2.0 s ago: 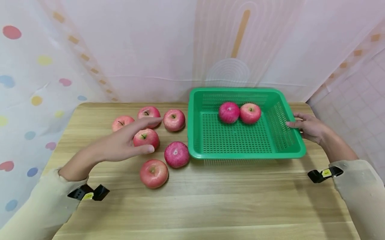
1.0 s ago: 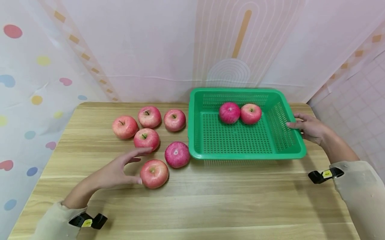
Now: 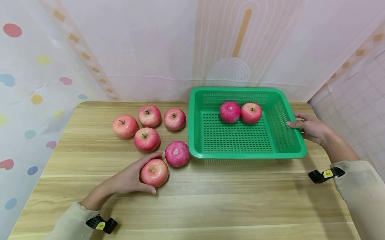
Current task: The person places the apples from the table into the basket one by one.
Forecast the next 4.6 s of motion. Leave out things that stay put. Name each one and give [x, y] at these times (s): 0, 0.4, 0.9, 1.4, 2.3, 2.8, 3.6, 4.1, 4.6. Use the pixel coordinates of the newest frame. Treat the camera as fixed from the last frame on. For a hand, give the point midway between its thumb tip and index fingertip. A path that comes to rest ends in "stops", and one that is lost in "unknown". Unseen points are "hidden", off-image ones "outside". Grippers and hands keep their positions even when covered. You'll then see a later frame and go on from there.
red apple: [155, 173] [154, 173] [154, 173] [153, 173] [147, 166] [148, 153] [157, 129] [169, 114] [186, 99]
left hand: [152, 170] [153, 171] [153, 172] [151, 171] [146, 164] [148, 153] [156, 129] [169, 114] [185, 100]

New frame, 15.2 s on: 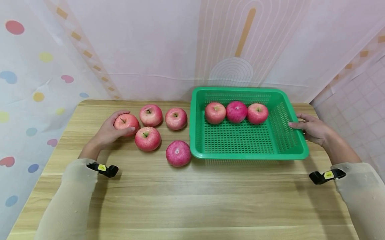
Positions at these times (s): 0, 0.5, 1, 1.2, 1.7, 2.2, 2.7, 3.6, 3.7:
red apple: [126, 125] [124, 123] [117, 118] [115, 116] [118, 113] [126, 108] [139, 99] [168, 90] hidden
left hand: [124, 120] [121, 117] [115, 112] [114, 110] [117, 108] [126, 103] [140, 94] [168, 87] unknown

